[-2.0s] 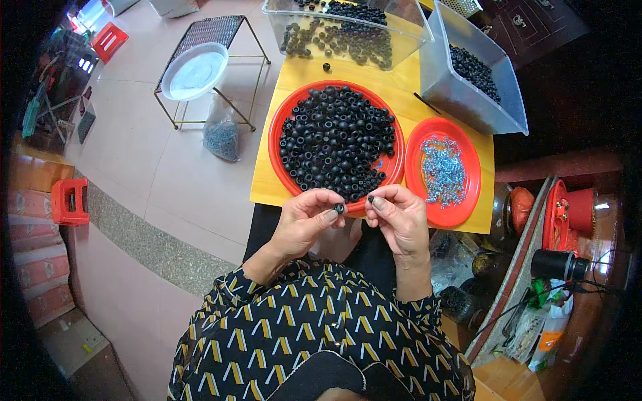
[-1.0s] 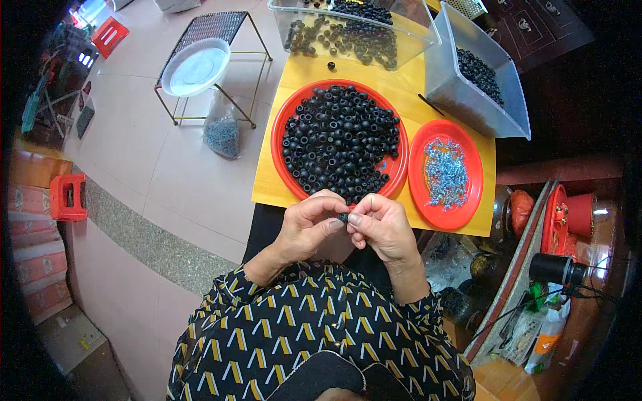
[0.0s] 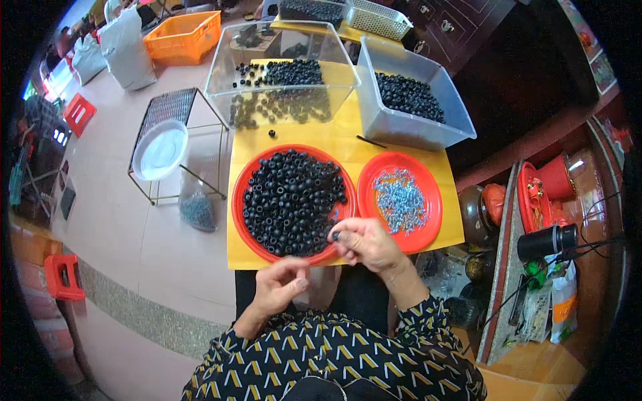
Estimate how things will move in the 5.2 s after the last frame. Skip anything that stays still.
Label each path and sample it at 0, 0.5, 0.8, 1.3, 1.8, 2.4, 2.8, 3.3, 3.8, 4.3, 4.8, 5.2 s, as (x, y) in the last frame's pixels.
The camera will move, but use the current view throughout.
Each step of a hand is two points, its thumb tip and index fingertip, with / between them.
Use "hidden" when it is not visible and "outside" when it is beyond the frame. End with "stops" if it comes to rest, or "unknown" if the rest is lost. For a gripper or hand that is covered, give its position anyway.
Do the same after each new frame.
small metal spring: hidden hidden hidden hidden hidden hidden hidden hidden hidden hidden (358, 238) (313, 263)
left hand: (309, 281)/(309, 265) (325, 302)/(323, 296) (322, 304)/(321, 299) (330, 280)/(328, 275) (320, 310)/(318, 306) (304, 216)/(304, 209) (299, 211)/(303, 204) (290, 254)/(292, 247) (294, 264)/(296, 254) (298, 265)/(302, 252) (296, 264)/(302, 249) (295, 266)/(303, 261)
right hand: (340, 234)/(333, 238) (440, 96)/(439, 100) (349, 271)/(341, 266) (316, 289)/(317, 287) (321, 284)/(319, 281) (338, 285)/(337, 278) (392, 239)/(392, 234) (384, 214)/(386, 210) (387, 221)/(385, 215) (385, 221)/(385, 217) (361, 238)/(362, 232) (320, 267)/(321, 263)

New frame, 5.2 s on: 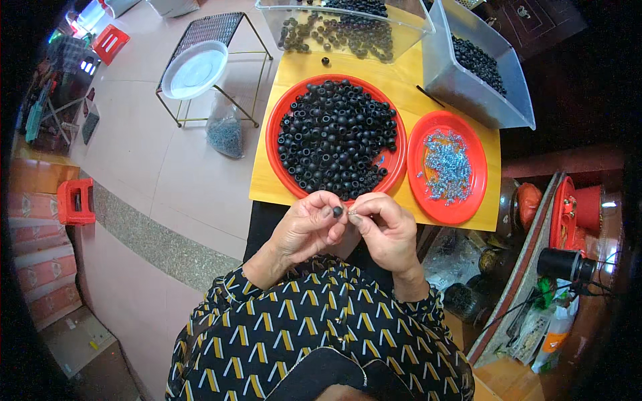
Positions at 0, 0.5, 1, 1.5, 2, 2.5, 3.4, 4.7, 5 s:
small black plastic plunger: hidden hidden hidden hidden hidden (381, 164) (343, 206) hidden hidden
left hand: (328, 210)/(337, 205) (330, 211)/(343, 201) (330, 214)/(335, 205) (330, 214)/(332, 206) (322, 209)/(325, 198) (321, 208)/(325, 197) (334, 209)/(336, 194) (336, 221)/(338, 208) (339, 224)/(339, 211)

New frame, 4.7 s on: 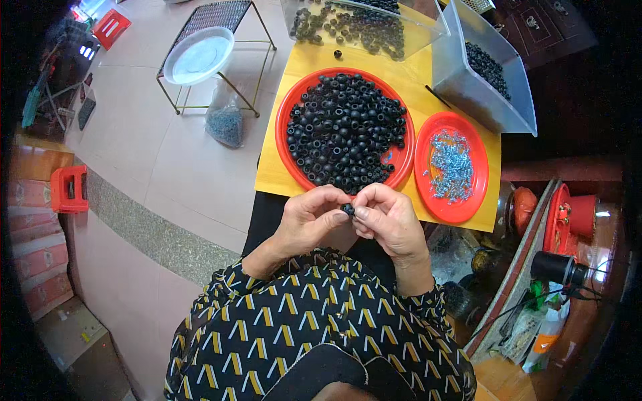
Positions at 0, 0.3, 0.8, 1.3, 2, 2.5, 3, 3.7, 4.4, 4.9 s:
round black plastic bead: (347, 209) (348, 212) (351, 224) (509, 90) hidden hidden hidden hidden hidden hidden
round black plastic bead: hidden hidden hidden hidden hidden (336, 167) (329, 188) (346, 194) (348, 200) (355, 208)
small metal spring: hidden hidden hidden hidden hidden hidden hidden hidden (440, 169) (369, 207)
left hand: (345, 216)/(348, 203) (348, 219)/(349, 206) (358, 231)/(354, 218) (335, 194)/(335, 177) (331, 156)/(340, 148) (334, 171)/(336, 161) (326, 194)/(330, 184) (334, 193)/(347, 181) (339, 200)/(347, 190) (348, 210)/(354, 199)
right hand: (359, 207)/(359, 207) (359, 208)/(356, 207) (359, 219)/(348, 223) (512, 96)/(497, 94) (440, 179)/(437, 172) (441, 175)/(437, 170) (435, 176)/(436, 171) (435, 179)/(435, 171) (445, 174)/(443, 170) (378, 210)/(376, 202)

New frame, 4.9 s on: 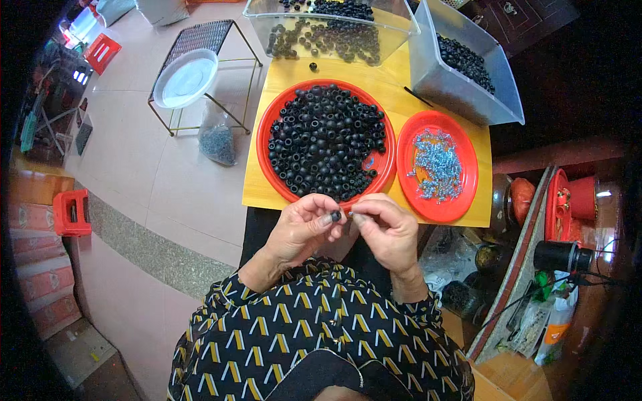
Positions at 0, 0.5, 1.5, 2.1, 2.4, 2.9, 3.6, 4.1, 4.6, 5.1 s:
round black plastic bead: (336, 216) (339, 229) (324, 219) (320, 215) (325, 214) (328, 217) (327, 220) (332, 233) (357, 196) hidden
small metal spring: (350, 214) (345, 228) hidden hidden hidden hidden hidden hidden hidden hidden
small black plastic plunger: hidden hidden hidden hidden (360, 191) (346, 214) hidden hidden hidden hidden
left hand: (329, 218)/(334, 208) (333, 232)/(338, 221) (317, 221)/(325, 212) (315, 222)/(320, 207) (321, 219)/(326, 205) (325, 222)/(329, 208) (327, 228)/(329, 215) (333, 239)/(334, 228) (324, 230)/(324, 204) (318, 203)/(321, 190)
right hand: (359, 216)/(356, 209) (351, 230)/(346, 222) (374, 175)/(369, 166) (376, 171)/(370, 160) (367, 192)/(361, 186) (353, 214)/(349, 206) (341, 219)/(339, 216) (343, 231)/(333, 233) (372, 189)/(361, 193) (449, 114)/(439, 114)

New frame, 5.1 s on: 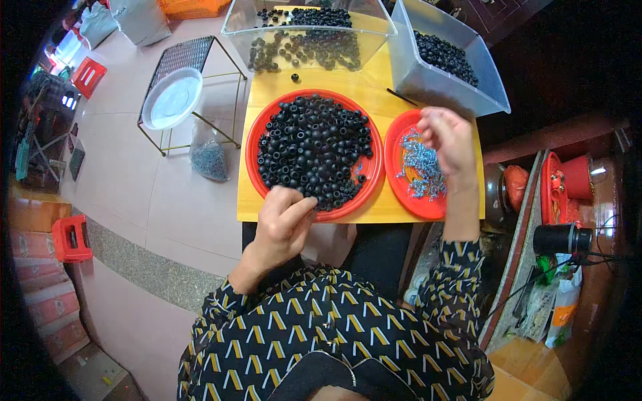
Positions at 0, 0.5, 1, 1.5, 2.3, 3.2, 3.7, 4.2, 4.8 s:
round black plastic bead: hidden hidden hidden (339, 201) (331, 220) (329, 220) (330, 223) (330, 234) (324, 234)
small metal spring: hidden hidden hidden hidden hidden (425, 159) (379, 196) (334, 236) hidden
left hand: (312, 212)/(314, 200) (364, 186)/(360, 185) (366, 180)/(365, 179) (335, 204)/(339, 192) (325, 222)/(329, 212) (323, 224)/(326, 212) (323, 229)/(327, 214) (325, 238)/(330, 224) (318, 238)/(325, 227)
right hand: (436, 113)/(427, 114) (429, 179)/(428, 174) (405, 178)/(402, 170) (427, 171)/(423, 166) (430, 174)/(432, 165) (426, 161)/(424, 164) (382, 197)/(383, 195) (340, 238)/(339, 233) (348, 218)/(352, 212)

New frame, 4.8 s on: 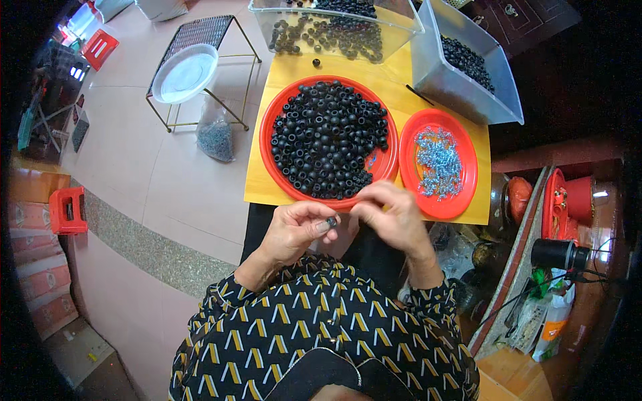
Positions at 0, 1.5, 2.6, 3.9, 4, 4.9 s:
round black plastic bead: (332, 222) (330, 209) (338, 228) hidden hidden hidden
left hand: (326, 226)/(334, 215) (326, 214)/(330, 199) (336, 232)/(338, 222) (332, 189)/(344, 178) (335, 187)/(345, 177) (334, 171)/(348, 164)
right hand: (358, 207)/(362, 201) (351, 205)/(348, 206) (350, 218)/(341, 230) (460, 126)/(454, 122) (448, 149)/(443, 145) (425, 183)/(425, 181)

